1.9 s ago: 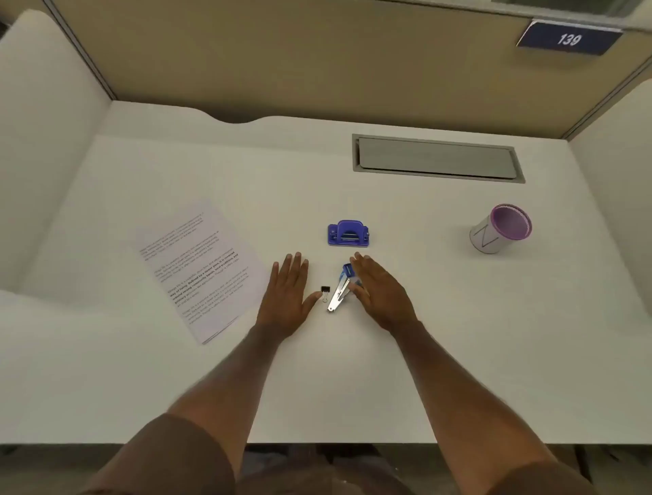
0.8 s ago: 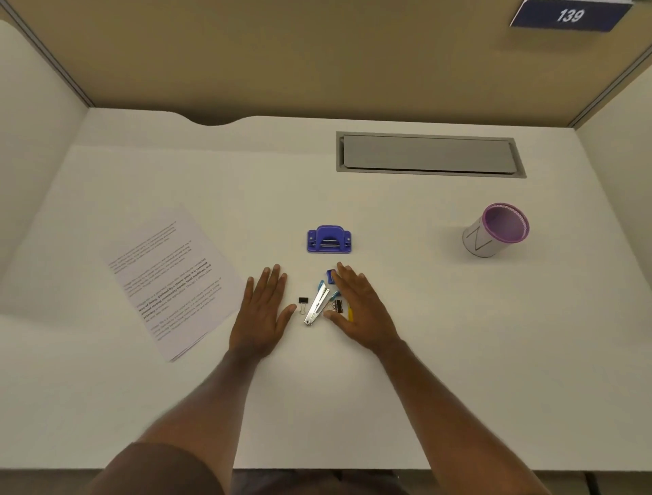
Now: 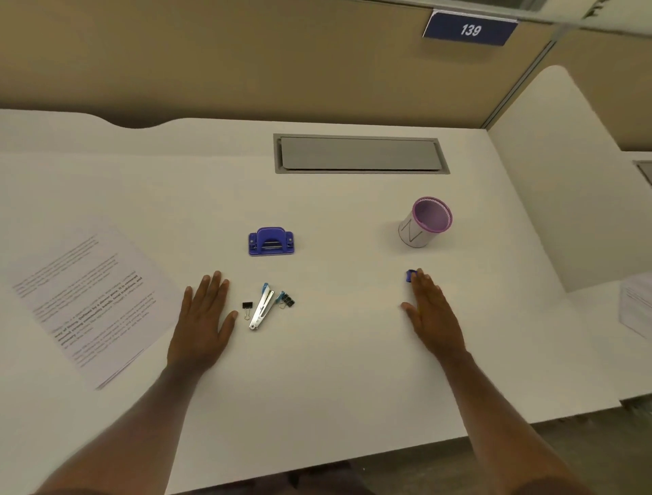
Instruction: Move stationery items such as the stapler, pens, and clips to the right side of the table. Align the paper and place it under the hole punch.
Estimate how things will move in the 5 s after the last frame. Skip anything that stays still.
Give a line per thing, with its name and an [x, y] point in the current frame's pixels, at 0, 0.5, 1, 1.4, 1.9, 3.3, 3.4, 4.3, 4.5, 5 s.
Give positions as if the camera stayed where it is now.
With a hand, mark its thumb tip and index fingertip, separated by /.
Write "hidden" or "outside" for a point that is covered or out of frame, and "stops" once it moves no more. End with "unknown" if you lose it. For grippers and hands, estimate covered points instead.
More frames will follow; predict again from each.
yellow pen: [388, 300] [443, 295] stops
small blue sharpener: [411, 276] [438, 276] stops
left hand: [232, 312]/[223, 282] [231, 312]/[224, 281] [232, 310]/[224, 281] [230, 312]/[222, 281] [231, 312]/[223, 282] [231, 311]/[224, 281] [232, 311]/[224, 281] [137, 289]/[150, 266] [101, 279]/[89, 252] [91, 279]/[55, 251]
right hand: [407, 305]/[418, 276] [392, 285]/[396, 262] [247, 301]/[262, 274] [345, 299]/[347, 274] [417, 292]/[417, 274] [406, 298]/[426, 283] [408, 299]/[426, 282] [213, 305]/[209, 273] [174, 306]/[170, 274] [125, 276]/[146, 241]

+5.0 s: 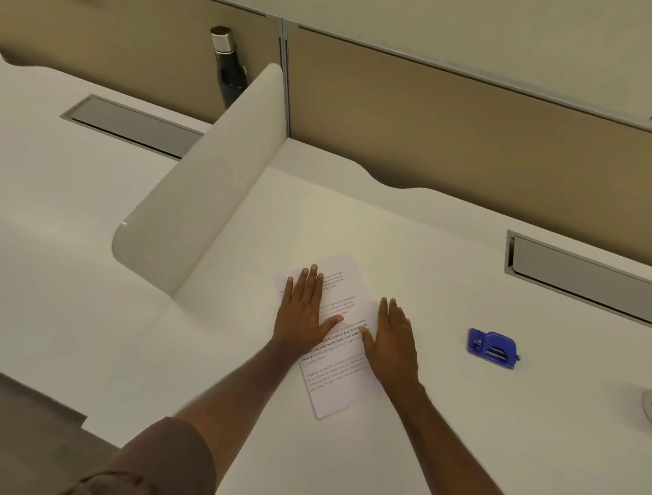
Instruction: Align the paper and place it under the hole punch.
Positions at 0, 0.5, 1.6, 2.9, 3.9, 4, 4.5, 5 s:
stack of printed paper: [334, 333] [335, 333] [337, 331] [353, 324] [391, 312] [399, 314] [439, 334] [448, 356]
left hand: [339, 314]/[317, 276] [334, 312]/[314, 278] [333, 313]/[314, 279] [287, 289]/[291, 280] [335, 330]/[336, 330] [342, 332]/[344, 329] [374, 338]/[374, 335] [382, 343]/[382, 340]
right hand: [366, 325]/[389, 299] [367, 300]/[378, 299] [344, 297]/[347, 298] [376, 311]/[377, 306] [418, 312]/[423, 307] [426, 316]/[431, 311] [468, 345]/[477, 338] [513, 386]/[519, 376]

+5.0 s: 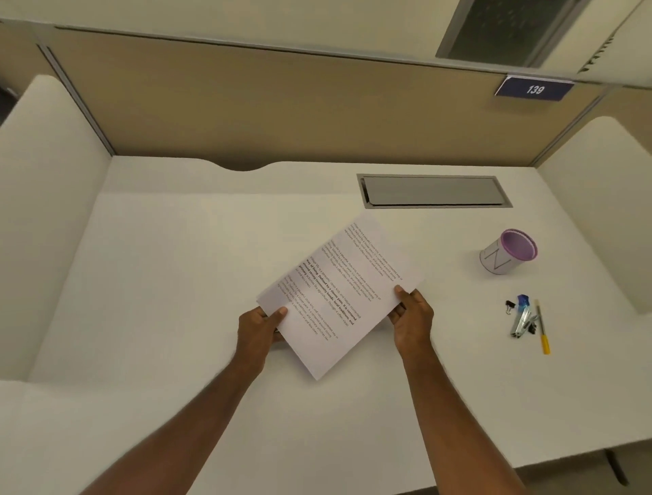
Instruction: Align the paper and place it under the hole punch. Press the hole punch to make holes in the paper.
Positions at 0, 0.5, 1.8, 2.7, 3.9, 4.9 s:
stack of printed paper: [340, 293] [351, 316] [373, 324] [374, 314] [376, 308] [376, 308]
left hand: [284, 310]/[285, 308] [292, 312]/[295, 311] [318, 307]/[320, 308] [322, 297]/[321, 297] [301, 268]/[301, 283] [410, 231]/[380, 210]
right hand: [393, 291]/[395, 281] [421, 314]/[419, 310] [436, 341]/[436, 337] [435, 329]/[437, 326] [465, 311]/[459, 306] [394, 294]/[409, 267]

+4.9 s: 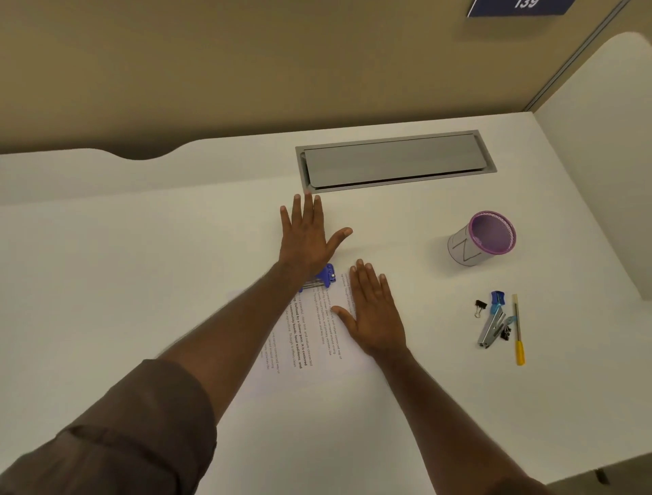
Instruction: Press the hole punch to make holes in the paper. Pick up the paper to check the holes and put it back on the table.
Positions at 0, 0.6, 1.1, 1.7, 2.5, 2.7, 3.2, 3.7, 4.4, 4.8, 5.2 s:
stack of printed paper: [304, 335] [304, 335] [304, 335] [304, 335] [309, 346] [315, 364] [312, 394] [308, 396] [333, 381] [356, 352] [343, 381]
left hand: [346, 229]/[315, 198] [343, 234]/[311, 205] [342, 233]/[309, 205] [342, 233]/[314, 204] [273, 356]/[239, 316] [277, 369]/[238, 330] [307, 350]/[290, 325] [325, 350]/[304, 327] [317, 338]/[314, 340] [300, 333]/[307, 321] [313, 356]/[311, 335]
right hand: [336, 304]/[355, 267] [335, 304]/[354, 268] [337, 304]/[355, 268] [336, 304]/[355, 268] [339, 314]/[357, 275] [344, 330]/[361, 288] [348, 363]/[366, 319] [347, 362]/[366, 321] [452, 391]/[456, 368] [410, 357]/[405, 347] [373, 377]/[390, 357]

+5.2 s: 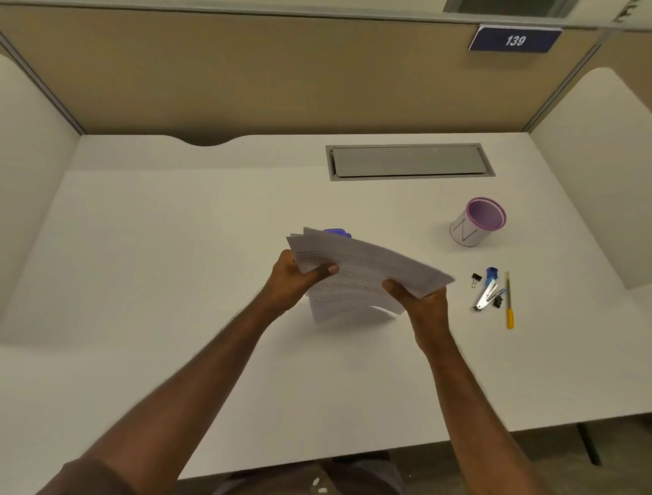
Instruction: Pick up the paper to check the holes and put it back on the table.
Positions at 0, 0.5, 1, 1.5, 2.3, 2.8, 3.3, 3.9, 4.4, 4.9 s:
stack of printed paper: [359, 279] [368, 279] [362, 275] [360, 270] [328, 247] [222, 297] [180, 306] [175, 305] [166, 304] [166, 304]
left hand: [337, 263]/[337, 244] [340, 265]/[340, 251] [342, 266]/[341, 248] [344, 264]/[344, 249] [307, 244]/[303, 237] [178, 293]/[175, 303] [120, 309]/[117, 320] [108, 303]/[107, 317] [259, 284]/[252, 262] [287, 280]/[274, 255]
right hand: [381, 282]/[394, 265] [383, 287]/[400, 268] [370, 287]/[388, 267] [371, 279]/[387, 255] [359, 249]/[356, 246] [250, 285]/[255, 290] [206, 290]/[209, 293] [215, 272]/[217, 294] [363, 301]/[352, 300] [395, 290]/[384, 280]

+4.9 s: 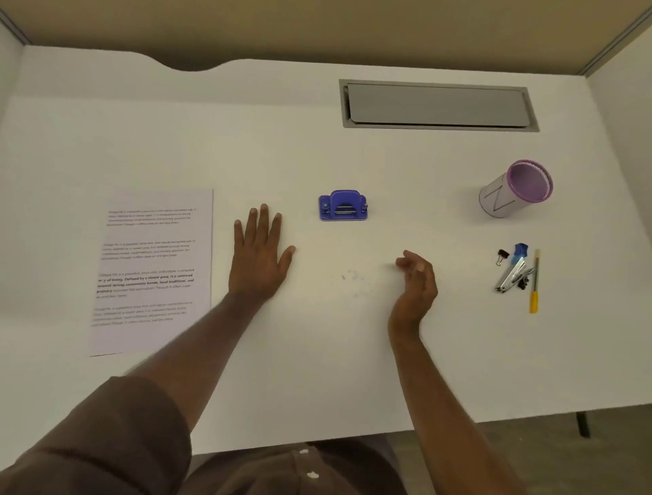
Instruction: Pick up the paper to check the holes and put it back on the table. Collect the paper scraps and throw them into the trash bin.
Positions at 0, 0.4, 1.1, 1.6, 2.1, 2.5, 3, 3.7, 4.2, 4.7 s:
tiny paper scraps: [354, 278] [354, 278] [347, 276] [341, 275] [342, 272] hidden hidden [340, 266] [332, 258] [376, 251]
right hand: [414, 268]/[402, 255] [377, 251]/[362, 247] [363, 265]/[350, 268] [357, 282]/[349, 294] [310, 281]/[290, 292] [366, 274]/[355, 290] [366, 258]/[359, 275] [356, 284]/[350, 281] [354, 278]/[336, 255] [374, 253]/[392, 253]

